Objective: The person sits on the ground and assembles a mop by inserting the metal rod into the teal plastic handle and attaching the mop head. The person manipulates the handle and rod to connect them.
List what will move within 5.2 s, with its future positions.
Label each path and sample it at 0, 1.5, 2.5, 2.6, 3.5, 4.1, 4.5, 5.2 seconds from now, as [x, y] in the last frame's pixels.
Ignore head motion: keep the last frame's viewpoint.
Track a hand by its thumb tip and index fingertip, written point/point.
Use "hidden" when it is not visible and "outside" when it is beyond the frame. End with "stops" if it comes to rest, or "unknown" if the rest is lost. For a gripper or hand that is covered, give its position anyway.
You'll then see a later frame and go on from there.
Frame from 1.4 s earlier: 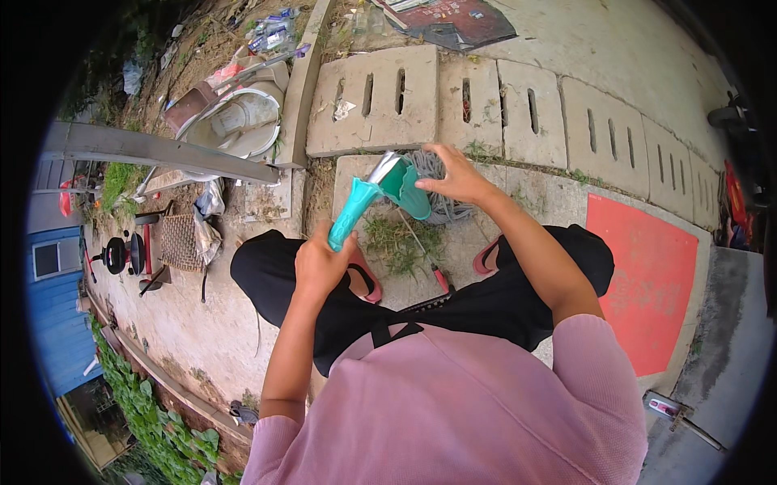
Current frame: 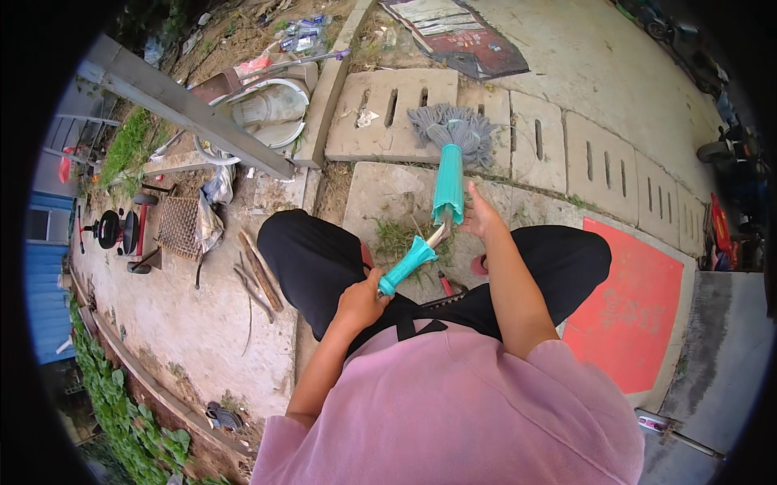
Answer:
grey string mop with bent teal and metal handle: [449, 192] [397, 203] [393, 245] [394, 244] [390, 241] [392, 256] [389, 264] [395, 233]
left hand: [390, 298]/[381, 282] [373, 120]/[375, 126] [419, 179]/[413, 176] [421, 179]/[415, 175] [422, 178]/[421, 174] [428, 188]/[422, 179] [426, 202]/[423, 189] [392, 154]/[392, 145]
right hand: [472, 184]/[462, 201] [410, 263]/[413, 250] [435, 82]/[446, 66] [437, 79]/[448, 63] [429, 55]/[443, 30] [389, 119]/[412, 115] [370, 117]/[386, 125] [395, 184]/[405, 171]

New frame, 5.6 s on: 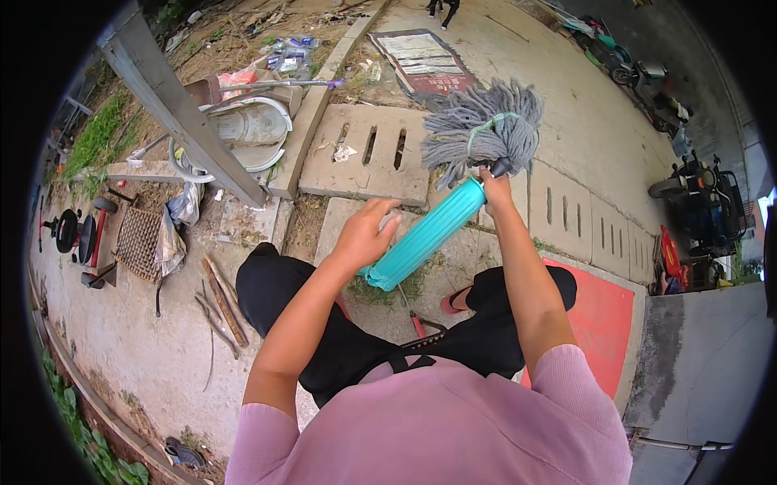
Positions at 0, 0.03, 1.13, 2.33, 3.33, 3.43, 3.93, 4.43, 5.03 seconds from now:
grey string mop with bent teal and metal handle: [427, 235] [434, 232] [473, 208] [384, 173] [388, 206] [396, 195] [460, 164] [475, 163] [469, 177]
left hand: [398, 224]/[396, 206] [395, 223]/[393, 206] [392, 221]/[387, 192] [390, 220]/[382, 218] [369, 316]/[367, 314] [368, 320]/[362, 315] [394, 301]/[384, 295] [338, 267]/[343, 247] [350, 204]/[352, 198]
right hand: [482, 167]/[483, 168] [490, 167]/[491, 169] [551, 192]/[547, 188] [439, 206]/[410, 222] [394, 227]/[386, 238] [400, 219]/[389, 229] [471, 160]/[434, 153] [423, 178]/[419, 194] [439, 160]/[421, 175]

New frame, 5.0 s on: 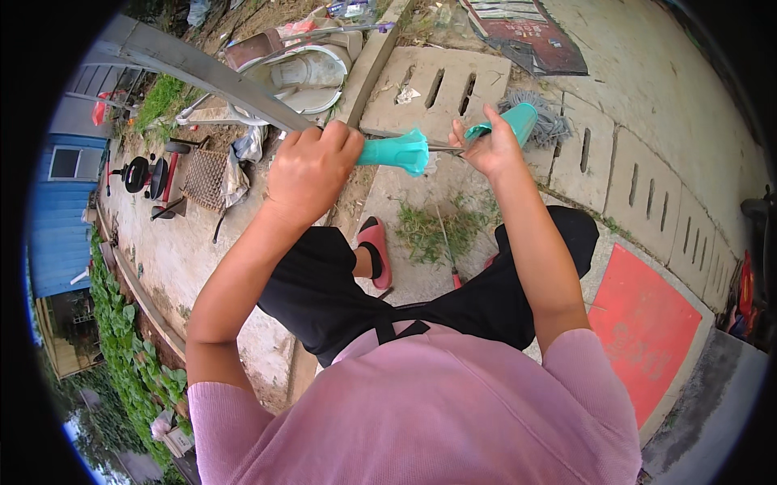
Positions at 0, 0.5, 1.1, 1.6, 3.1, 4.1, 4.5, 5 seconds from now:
grey string mop with bent teal and metal handle: [512, 126] [512, 108] [452, 144] [408, 182] [516, 117] [461, 147] [539, 129] [494, 86]
left hand: [344, 150]/[344, 145] [352, 187]/[349, 180] [383, 128]/[381, 120] [367, 137]/[370, 129] [425, 226]/[414, 194] [409, 64]/[416, 56] [354, 193]/[350, 187] [403, 178]/[402, 164]
right hand: [488, 105]/[471, 121] [492, 119]/[476, 125] [433, 159]/[423, 172] [414, 174]/[405, 187] [515, 103]/[498, 99] [437, 128]/[423, 135] [519, 106]/[509, 104] [502, 92]/[483, 86]

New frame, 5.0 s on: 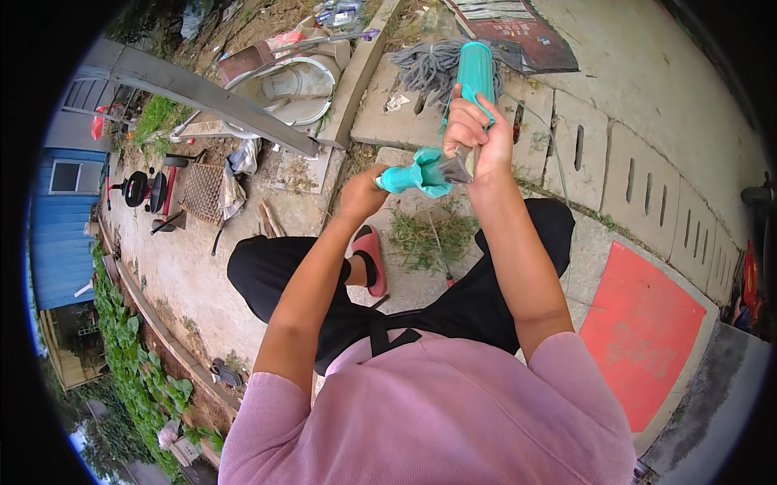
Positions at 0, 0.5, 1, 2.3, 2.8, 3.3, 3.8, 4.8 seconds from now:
grey string mop with bent teal and metal handle: [476, 87] [494, 97] [511, 121] [492, 150] [426, 86] [391, 221] [449, 137] [482, 158]
left hand: [391, 186]/[390, 172] [416, 33]/[391, 27] [337, 190]/[350, 201] [293, 219]/[298, 209] [281, 179]/[286, 178] [467, 45]/[459, 40] [397, 210]/[405, 204] [206, 147]/[206, 138]
right hand: [481, 94]/[461, 88] [450, 103]/[433, 112] [494, 99]/[486, 96] [465, 127]/[457, 126] [422, 88]/[404, 81] [390, 159]/[378, 151] [420, 143]/[399, 137] [470, 134]/[458, 131]

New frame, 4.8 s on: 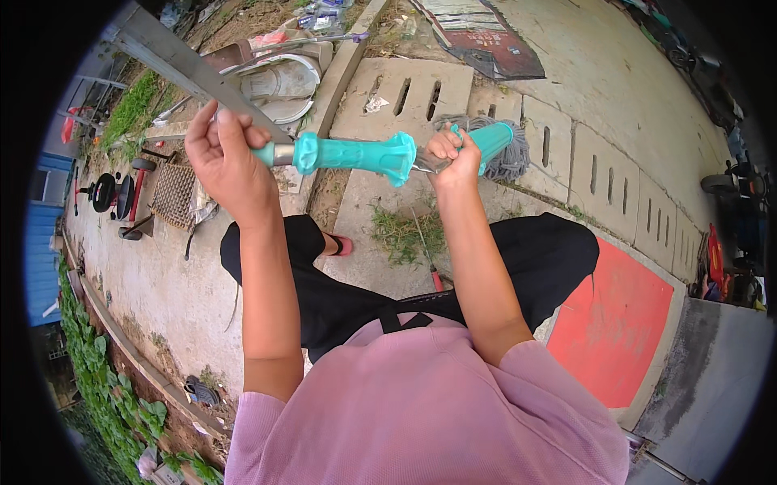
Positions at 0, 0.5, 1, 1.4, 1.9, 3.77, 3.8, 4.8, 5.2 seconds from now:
grey string mop with bent teal and metal handle: [486, 143] [475, 106] [434, 99] [455, 136] [472, 123] [432, 136] [441, 129] [455, 110] [434, 134]
left hand: [225, 112]/[222, 105] [266, 155]/[274, 156] [590, 85]/[584, 75] [329, 210]/[339, 208] [172, 133]/[183, 124] [460, 61]/[453, 56] [529, 93]/[517, 90] [250, 203]/[258, 196] [581, 148]/[577, 138]
right hand: [460, 127]/[450, 125] [458, 111]/[447, 100] [428, 135]/[410, 133] [429, 130]/[418, 123] [423, 120]/[412, 117] [407, 144]/[393, 141] [401, 147]/[386, 143] [435, 106]/[426, 101] [402, 146]/[383, 142]

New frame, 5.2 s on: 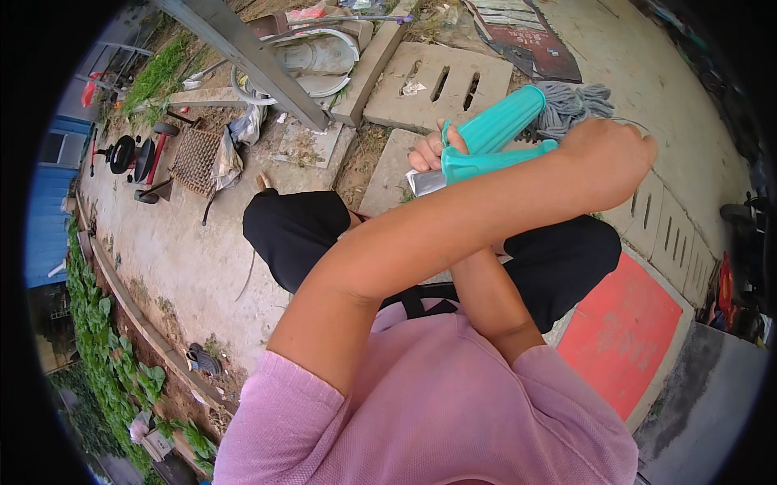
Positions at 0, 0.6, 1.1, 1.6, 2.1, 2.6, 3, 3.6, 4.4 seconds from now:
grey string mop with bent teal and metal handle: [495, 124] [517, 145] [534, 138] [518, 144] [502, 140] [422, 155] [518, 145] [491, 114] [535, 144]
left hand: [630, 163]/[627, 153] [388, 181]/[396, 181] [222, 87]/[248, 71] [639, 186]/[643, 176] [434, 191]/[445, 188] [574, 68]/[565, 62] [445, 78]/[435, 52] [378, 164]/[388, 162] [416, 92]/[404, 58]
right hand: [457, 130]/[440, 124] [499, 127]/[490, 119] [493, 120]/[484, 114] [484, 142]/[472, 134] [495, 128]/[484, 117] [459, 136]/[443, 131] [510, 131]/[494, 119] [509, 115]/[496, 98] [528, 131]/[517, 118]

